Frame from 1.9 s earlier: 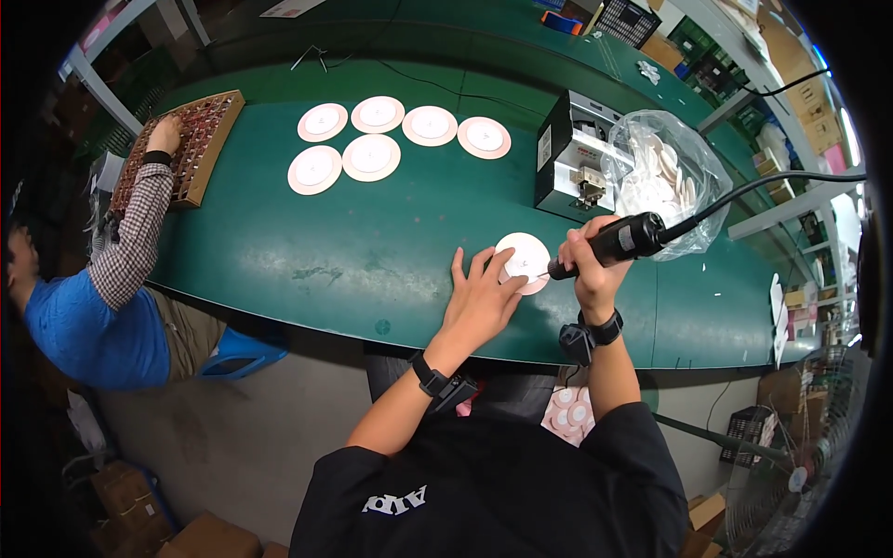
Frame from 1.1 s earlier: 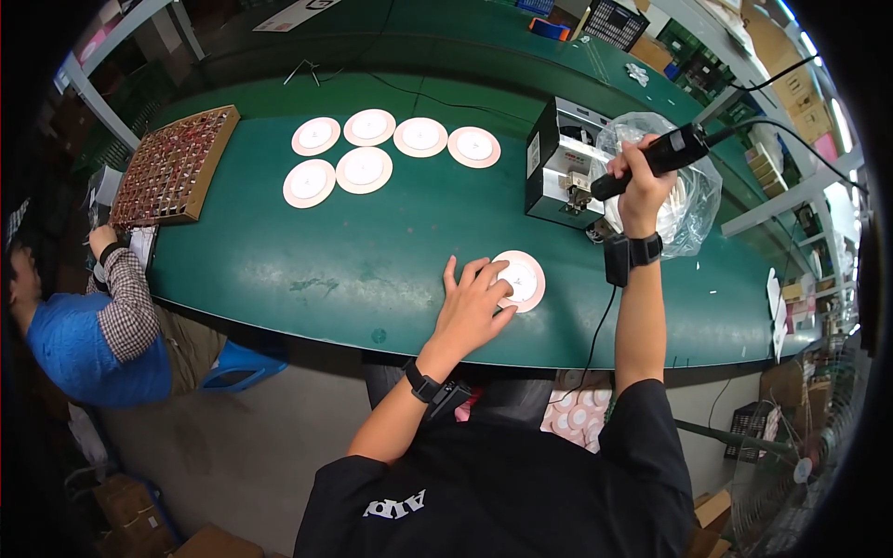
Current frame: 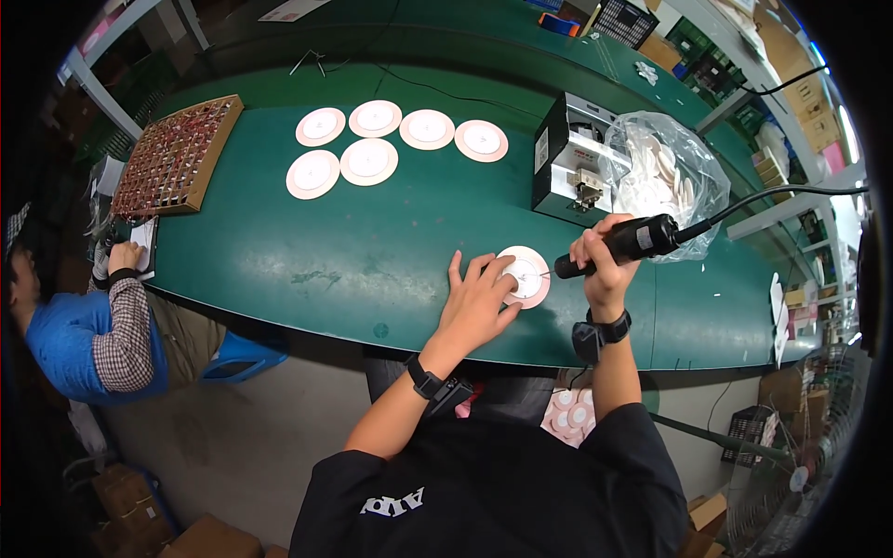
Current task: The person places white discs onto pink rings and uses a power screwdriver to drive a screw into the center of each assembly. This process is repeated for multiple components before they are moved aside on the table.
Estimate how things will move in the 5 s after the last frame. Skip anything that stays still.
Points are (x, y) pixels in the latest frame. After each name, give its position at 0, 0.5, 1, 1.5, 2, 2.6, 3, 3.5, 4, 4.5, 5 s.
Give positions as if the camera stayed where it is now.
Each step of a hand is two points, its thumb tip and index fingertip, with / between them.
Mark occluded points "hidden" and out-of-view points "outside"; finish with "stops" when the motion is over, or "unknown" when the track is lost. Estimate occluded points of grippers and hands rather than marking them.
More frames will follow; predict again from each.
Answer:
black power screwdriver: (627, 243) (662, 159) (616, 228) (583, 213) (587, 201) (696, 397) (685, 373) (682, 310) (659, 155) (626, 265) (622, 265)
white disc with pink ring: (522, 278) (522, 276) (523, 279) (522, 279) (521, 277) (594, 350) hidden hidden hidden hidden hidden
white disc with pink ring: (481, 141) (481, 141) (481, 141) (481, 141) (481, 141) (481, 141) (485, 142) (497, 233) (513, 278) stops
white disc with pink ring: (427, 130) (427, 130) (427, 130) (427, 130) (427, 130) (427, 130) (432, 126) (441, 213) (457, 254) stops
right hand: (589, 231)/(606, 223) (631, 147)/(643, 144) (580, 217)/(594, 209) (540, 212)/(557, 206) (543, 203)/(559, 199) (666, 392)/(688, 362) (663, 368)/(677, 347) (656, 294)/(672, 280) (624, 148)/(638, 148) (582, 253)/(601, 236) (584, 257)/(601, 243)

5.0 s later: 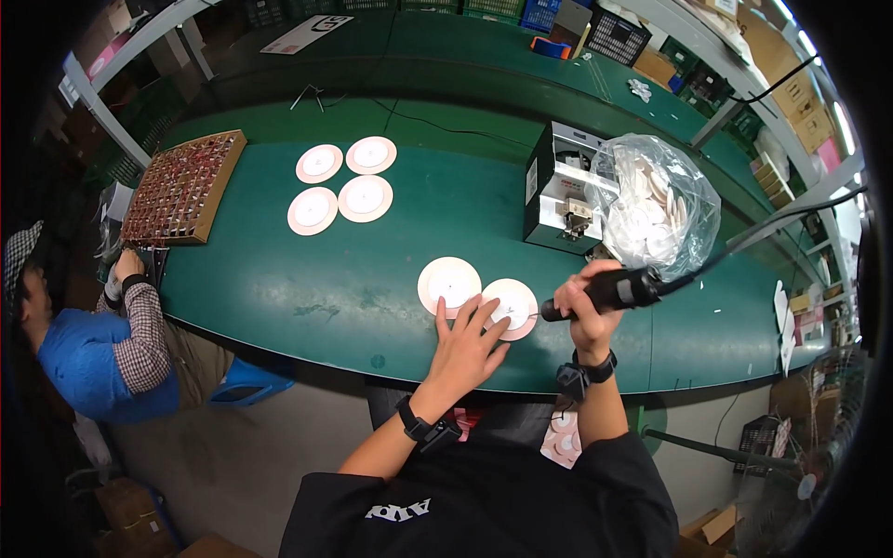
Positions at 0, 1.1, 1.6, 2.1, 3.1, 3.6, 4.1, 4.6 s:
black power screwdriver: (608, 293) (630, 328) (632, 324) (622, 304) (612, 294) (608, 286) (593, 273) (597, 302)
left hand: (503, 347)/(506, 324) (519, 343)/(516, 336) stops
right hand: (570, 287)/(587, 272) (597, 325)/(613, 300) (600, 320)/(616, 298) (584, 296)/(602, 274) (572, 285)/(589, 267) (561, 278)/(581, 263) (548, 270)/(564, 259) (550, 287)/(570, 282)

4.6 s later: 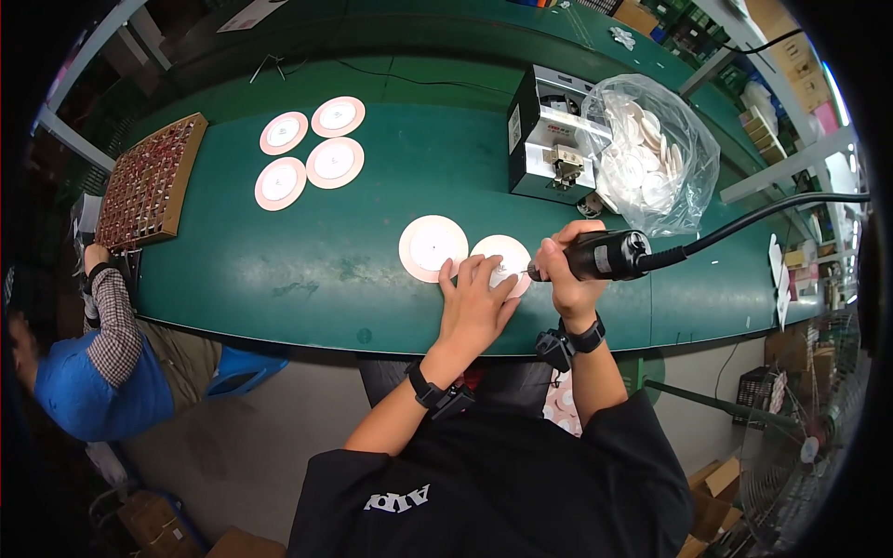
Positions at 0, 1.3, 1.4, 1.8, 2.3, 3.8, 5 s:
black power screwdriver: (596, 257) (658, 183) (665, 198) (641, 248) (634, 253) (612, 238) (656, 146)
white disc with pink ring: (500, 266) (507, 264) (506, 265) (509, 265) (508, 264) (508, 265) (517, 275)
left hand: (515, 303)/(515, 280) (503, 302)/(511, 282) (509, 303)/(514, 281) (511, 303)/(509, 288) (509, 300)/(503, 296) (513, 310)/(513, 284) (507, 307)/(518, 290)
right hand: (543, 242)/(564, 235) (622, 165)/(633, 158) (632, 182)/(642, 172) (607, 239)/(616, 223) (603, 247)/(611, 231) (567, 224)/(585, 215) (617, 120)/(630, 120)

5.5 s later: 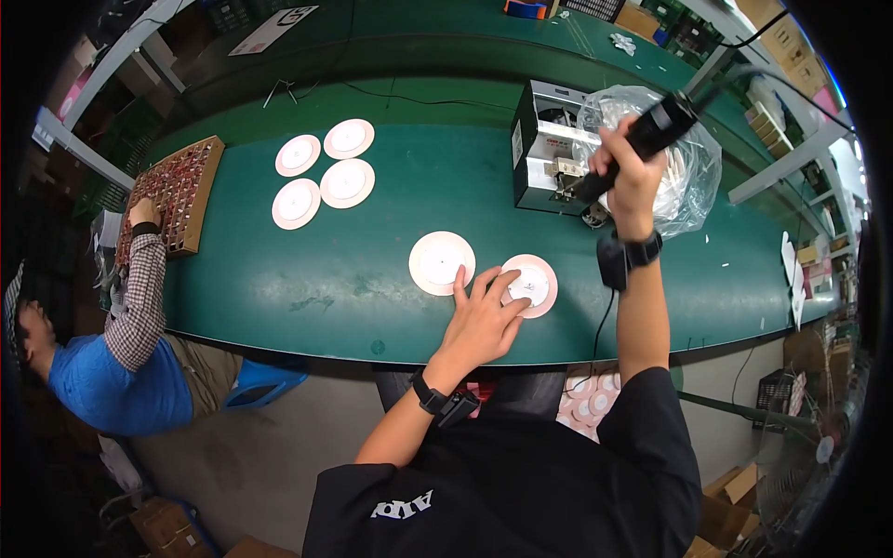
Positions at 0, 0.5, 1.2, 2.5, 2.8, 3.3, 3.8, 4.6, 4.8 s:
black power screwdriver: (642, 141) (624, 253) (619, 259) (615, 257) (608, 252) (604, 246) (606, 254) (612, 260) (610, 263)
right hand: (604, 131)/(619, 128) (580, 245)/(595, 234) (577, 251)/(592, 236) (570, 248)/(592, 241) (565, 248)/(587, 233) (561, 245)/(580, 230) (562, 249)/(584, 236) stops

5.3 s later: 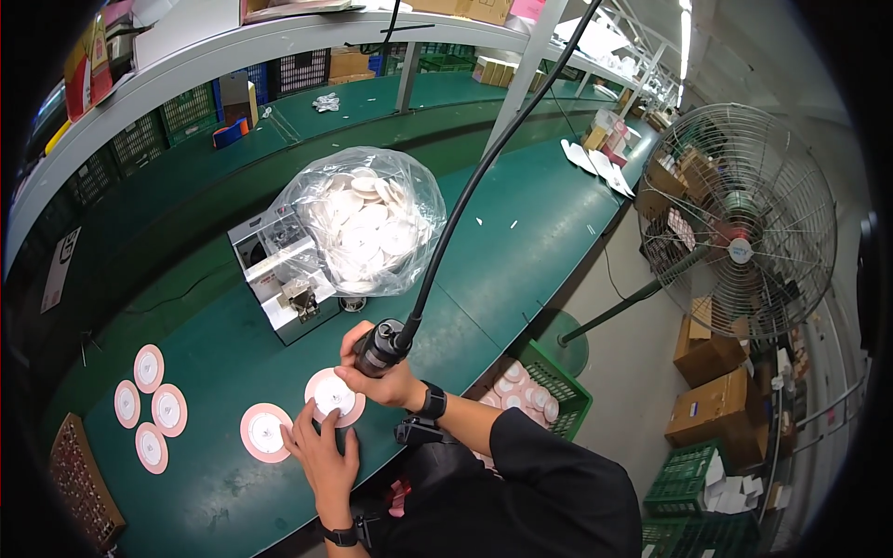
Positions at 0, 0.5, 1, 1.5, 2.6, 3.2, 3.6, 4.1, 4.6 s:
black power screwdriver: (380, 349) (360, 348) (371, 342) (342, 363) (380, 336) (372, 315) (388, 327) hidden hidden
right hand: (336, 373)/(344, 350) (324, 371)/(330, 349) (329, 359)/(335, 327) (314, 382)/(311, 353) (339, 357)/(340, 328) (339, 336)/(341, 310) (354, 344)/(356, 314) unknown

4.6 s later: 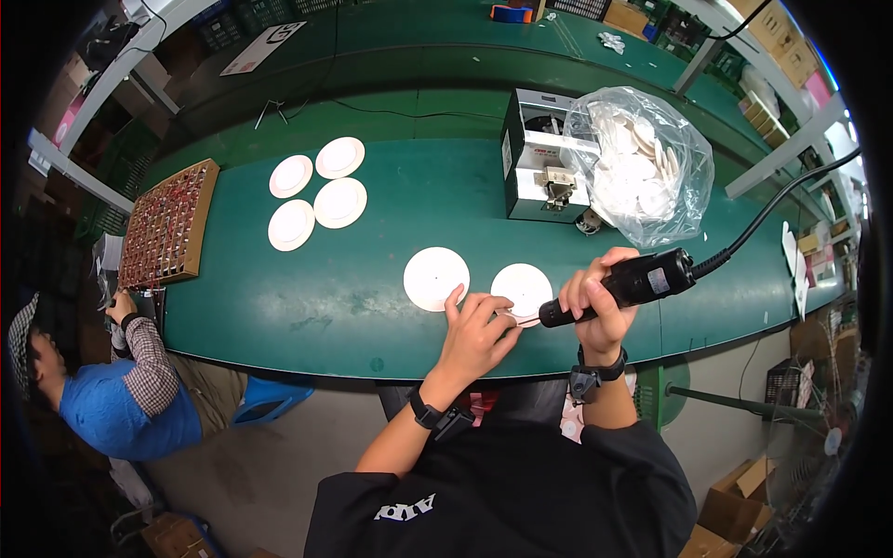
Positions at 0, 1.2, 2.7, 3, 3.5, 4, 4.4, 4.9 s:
black power screwdriver: hidden hidden (591, 234) (601, 228) (600, 215) (589, 228) stops
left hand: (515, 331)/(511, 324) (516, 334)/(515, 327) (522, 327)/(516, 311) (528, 315)/(521, 304) (527, 314)/(519, 305) (524, 313)/(515, 307) (524, 314)/(514, 308) (518, 317)/(512, 306)

